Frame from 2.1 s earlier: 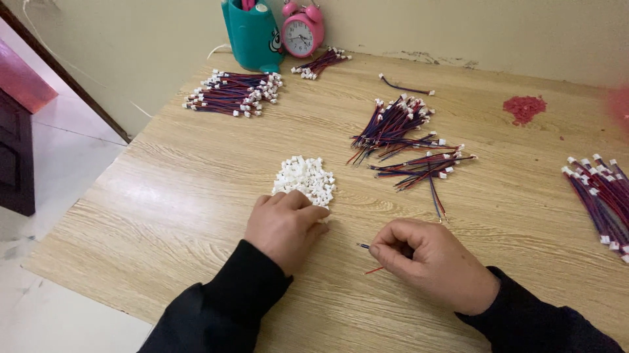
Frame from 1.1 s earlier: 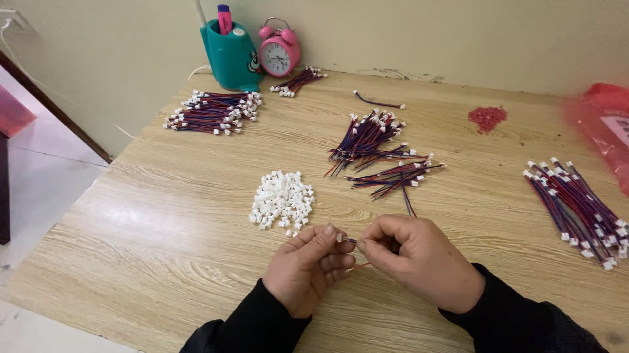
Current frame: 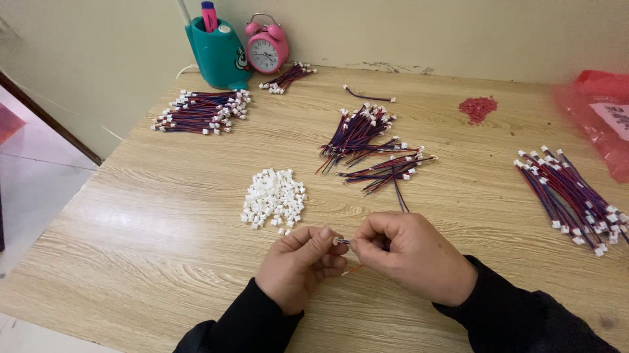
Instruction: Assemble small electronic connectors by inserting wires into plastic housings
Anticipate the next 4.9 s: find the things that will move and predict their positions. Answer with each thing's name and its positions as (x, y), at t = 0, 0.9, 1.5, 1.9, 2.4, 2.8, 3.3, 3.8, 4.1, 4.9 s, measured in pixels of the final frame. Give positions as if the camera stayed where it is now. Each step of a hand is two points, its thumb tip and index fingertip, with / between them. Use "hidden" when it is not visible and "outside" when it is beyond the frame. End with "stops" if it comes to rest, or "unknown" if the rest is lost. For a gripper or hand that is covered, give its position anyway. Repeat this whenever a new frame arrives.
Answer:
left hand: (328, 233)/(334, 242) (328, 232)/(332, 245) (329, 235)/(332, 245) (329, 237)/(332, 244) (324, 233)/(327, 224) (337, 237)/(338, 238) (336, 237)/(337, 238) (323, 229)/(328, 226) (327, 232)/(331, 232) (331, 236)/(335, 235)
right hand: (355, 246)/(364, 258) (354, 245)/(362, 255) (356, 248)/(359, 254) (354, 245)/(364, 256) (355, 232)/(362, 244) (350, 239)/(357, 250) (349, 236)/(356, 250) (352, 237)/(357, 248) (349, 242)/(358, 252) (353, 245)/(359, 253)

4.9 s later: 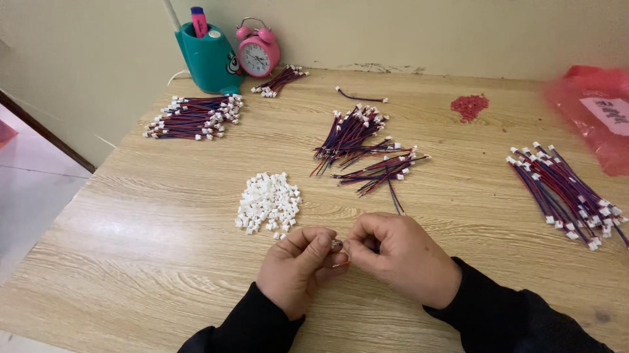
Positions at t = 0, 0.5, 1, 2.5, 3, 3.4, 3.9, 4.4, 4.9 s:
multicolored wire cable with white plug: (345, 247) (341, 247) (335, 242) (338, 240) (358, 242) (383, 263) stops
multicolored wire cable with white plug: hidden hidden hidden hidden hidden (380, 169) (379, 165) (402, 149) (410, 148)
small white plastic connector housing: (334, 244) (330, 242) (326, 240) (329, 239) hidden hidden hidden (336, 258) (336, 258)
left hand: (326, 238)/(330, 237) (332, 243)/(334, 240) (320, 234)/(320, 226) (325, 237)/(323, 229) (326, 237)/(326, 228) (347, 249)/(350, 246) (345, 251)/(350, 245) (334, 227)/(337, 210) (338, 221)/(335, 192)
right hand: (348, 247)/(355, 255) (345, 246)/(353, 255) (334, 253)/(336, 251) (346, 238)/(351, 245) (349, 239)/(362, 242) (414, 177)/(417, 177) (415, 167)/(419, 160) (438, 151)/(435, 134) (432, 143)/(433, 126)

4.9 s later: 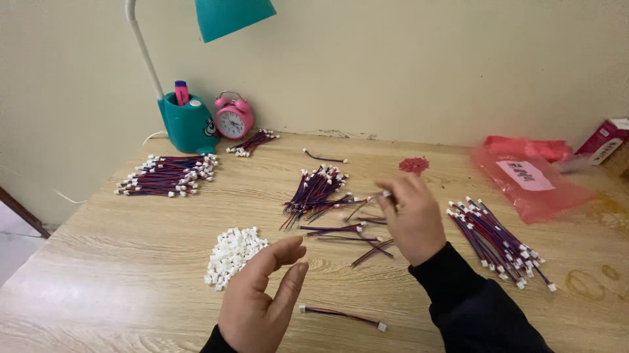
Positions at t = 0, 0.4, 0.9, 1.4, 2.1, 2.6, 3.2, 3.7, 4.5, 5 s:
multicolored wire cable with white plug: (362, 204) (354, 187) (356, 175) (318, 239) (309, 255) (306, 256) (302, 259) (300, 267) stops
left hand: (301, 268)/(298, 243) (376, 254)/(381, 247) (338, 229)/(351, 214) (318, 244)/(325, 244) (282, 266)/(284, 273) (285, 263)/(289, 261) (286, 261)/(289, 266) (286, 267)/(291, 276) (294, 268)/(292, 272) (291, 268)/(293, 271)
right hand: (379, 199)/(378, 185) (371, 184)/(372, 173) (380, 179)/(382, 164) (318, 245)/(317, 228) (309, 263)/(310, 243) (309, 258)/(314, 268) (308, 260)/(312, 272) (303, 269)/(300, 276) (303, 265)/(306, 273) (302, 266)/(306, 275)

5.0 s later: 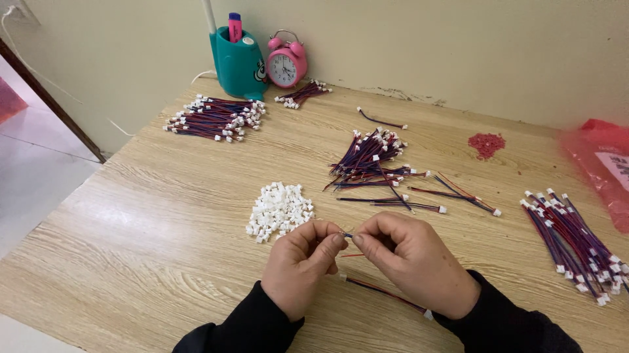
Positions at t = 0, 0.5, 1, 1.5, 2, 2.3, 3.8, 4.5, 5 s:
multicolored wire cable with white plug: (352, 236) (353, 236) (351, 240) (354, 246) (353, 250) (354, 250) (362, 246) (359, 247) (354, 242)
left hand: (340, 236)/(341, 240) (337, 237)/(341, 236) (339, 238)/(340, 242) (271, 240)/(270, 235) (292, 253)/(290, 240) (297, 247)/(307, 234) (342, 243)/(346, 235) stops
right hand: (357, 238)/(359, 248) (357, 238)/(359, 247) (356, 241)/(358, 252) (354, 248)/(361, 261) (354, 251)/(362, 264) (355, 252)/(362, 264) (366, 245)/(375, 256) (371, 248)/(377, 256) (359, 239)/(362, 248)

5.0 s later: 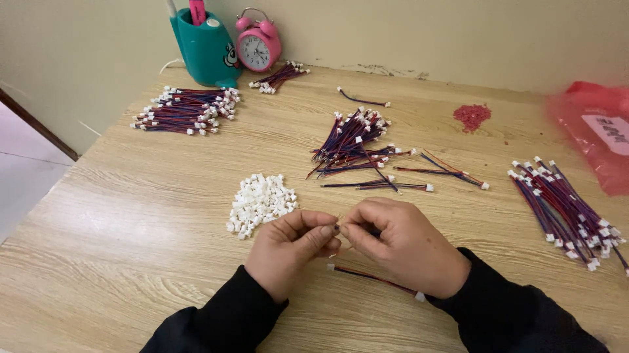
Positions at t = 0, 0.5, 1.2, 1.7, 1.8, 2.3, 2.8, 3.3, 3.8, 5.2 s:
multicolored wire cable with white plug: (342, 229) (343, 226) (343, 227) (337, 229) (337, 228) (371, 251) (370, 261) stops
multicolored wire cable with white plug: (453, 170) (453, 170) (453, 170) (453, 170) (453, 170) (449, 166) (472, 125) (399, 122) (349, 239) (342, 222)
multicolored wire cable with white plug: (429, 172) (429, 172) (429, 172) (429, 172) (429, 172) (429, 172) (443, 147) (374, 172) stops
small white plastic connector housing: (335, 228) (329, 228) (329, 228) (329, 230) (328, 229) (332, 244) (335, 259) stops
left hand: (329, 230)/(332, 223) (323, 228)/(327, 220) (324, 229)/(328, 221) (326, 230)/(328, 223) (325, 230)/(327, 224) (331, 246)/(339, 239) (332, 243)/(340, 238) (325, 229)/(327, 205) (343, 238)/(342, 231) (326, 226)/(330, 223)
right hand: (342, 229)/(346, 238) (349, 235)/(355, 239) (352, 230)/(356, 235) (344, 232)/(347, 236) (343, 231)/(345, 236) (472, 178)/(476, 178) (486, 144)/(490, 146) (428, 152)/(431, 147) (350, 247)/(361, 241) (354, 225)/(362, 236)

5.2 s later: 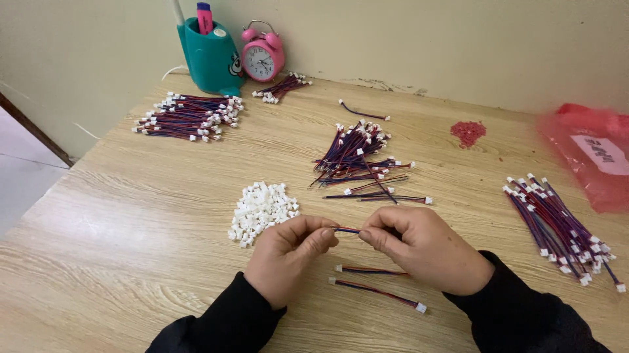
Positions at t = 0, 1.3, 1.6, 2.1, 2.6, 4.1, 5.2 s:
small white plastic connector housing: hidden hidden hidden (327, 230) (336, 231) (335, 239) (336, 240)
left hand: (331, 234)/(335, 232) (323, 227)/(328, 228) (317, 247)/(310, 235) (324, 232)/(324, 232) (332, 233)/(338, 234) (327, 238)/(333, 233) (330, 240)/(334, 234)
right hand: (361, 234)/(368, 245) (354, 229)/(355, 237) (358, 229)/(364, 240) (356, 234)/(362, 246) (357, 239)/(361, 248) (352, 244)/(358, 253) (354, 245)/(364, 255)

